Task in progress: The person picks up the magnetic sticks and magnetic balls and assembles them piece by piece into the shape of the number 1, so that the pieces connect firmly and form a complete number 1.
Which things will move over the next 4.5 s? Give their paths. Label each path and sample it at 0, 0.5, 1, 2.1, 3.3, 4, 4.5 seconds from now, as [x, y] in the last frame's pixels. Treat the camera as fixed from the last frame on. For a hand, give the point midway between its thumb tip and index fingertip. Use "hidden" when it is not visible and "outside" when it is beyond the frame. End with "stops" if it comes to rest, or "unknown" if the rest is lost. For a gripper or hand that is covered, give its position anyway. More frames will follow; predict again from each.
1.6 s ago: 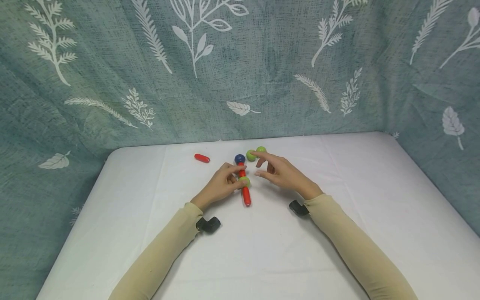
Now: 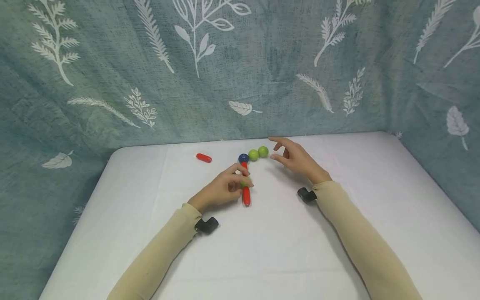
green magnetic ball: [253, 155] [253, 155] [253, 155] [255, 160] [263, 190] [261, 198] [260, 200]
right hand: [274, 148] [266, 146] [258, 151] [258, 156] [266, 180] [264, 187] [264, 189]

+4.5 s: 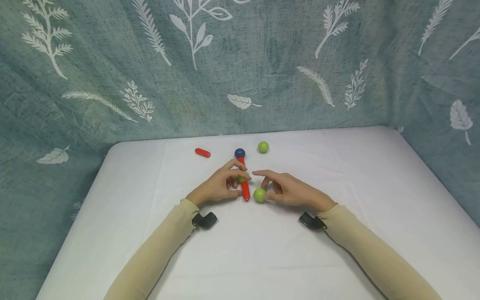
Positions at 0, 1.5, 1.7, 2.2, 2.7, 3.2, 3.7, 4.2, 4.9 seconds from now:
green magnetic ball: [259, 196] [250, 207] stops
left hand: [252, 185] [250, 185] [250, 185] [250, 183] [249, 180] [247, 176] stops
right hand: [263, 185] [252, 194] stops

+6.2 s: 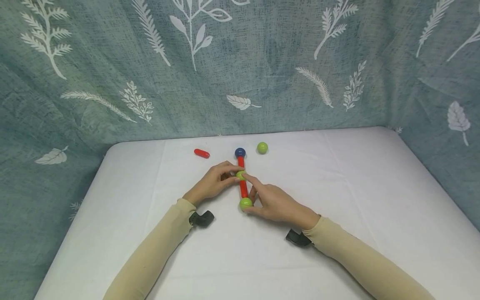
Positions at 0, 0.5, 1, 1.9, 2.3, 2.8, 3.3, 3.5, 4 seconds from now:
left hand: [247, 173] [247, 174] [247, 173] [247, 173] [245, 172] [234, 163] [208, 150] [207, 152] [208, 155]
right hand: [249, 191] [250, 191] [249, 189] [249, 190] [251, 185] [253, 184] [254, 182] stops

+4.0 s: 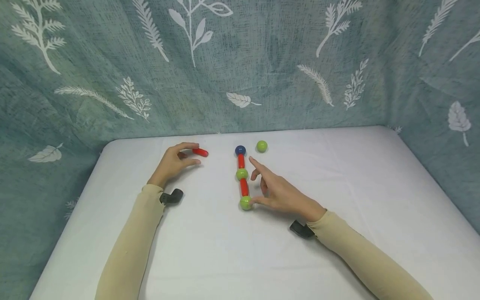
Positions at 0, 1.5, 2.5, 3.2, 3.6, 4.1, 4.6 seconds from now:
red magnetic stick: [200, 152] [202, 169] [201, 181] [205, 193] [216, 210] [234, 220] [241, 220]
left hand: [207, 153] [211, 167] [212, 175] [214, 184] [225, 196] [239, 198] [244, 198]
right hand: [255, 180] [254, 183] [249, 185] stops

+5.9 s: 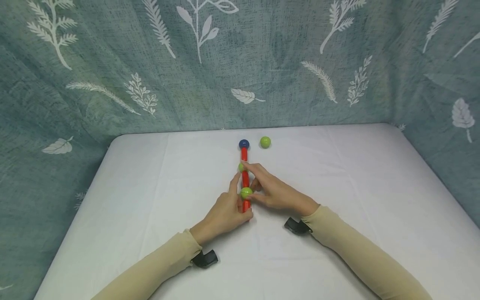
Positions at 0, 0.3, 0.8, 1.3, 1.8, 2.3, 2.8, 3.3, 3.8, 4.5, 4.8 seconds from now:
left hand: [249, 190] [249, 190] [250, 190] [253, 189] [250, 188] [251, 189] [252, 189] [250, 185] [247, 186] [241, 187] [240, 187]
right hand: [250, 180] [250, 180] [250, 180] [252, 180] [252, 179] [252, 179] [254, 177] [268, 164] [269, 163] [275, 160] [277, 158]

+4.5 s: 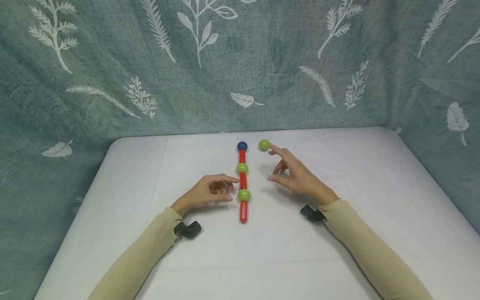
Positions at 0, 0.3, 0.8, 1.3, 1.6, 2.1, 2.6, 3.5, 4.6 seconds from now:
green magnetic ball: [264, 145] [264, 145] [264, 145] [264, 145] [264, 145] [264, 145] [262, 143] [267, 166] [262, 200]
left hand: [240, 189] [240, 189] [239, 189] [240, 189] [238, 189] [239, 189] [238, 189] [240, 189] [251, 194]
right hand: [274, 162] [276, 160] [277, 152] [271, 145] [268, 145] [268, 144] [265, 141] [269, 158] [266, 190]

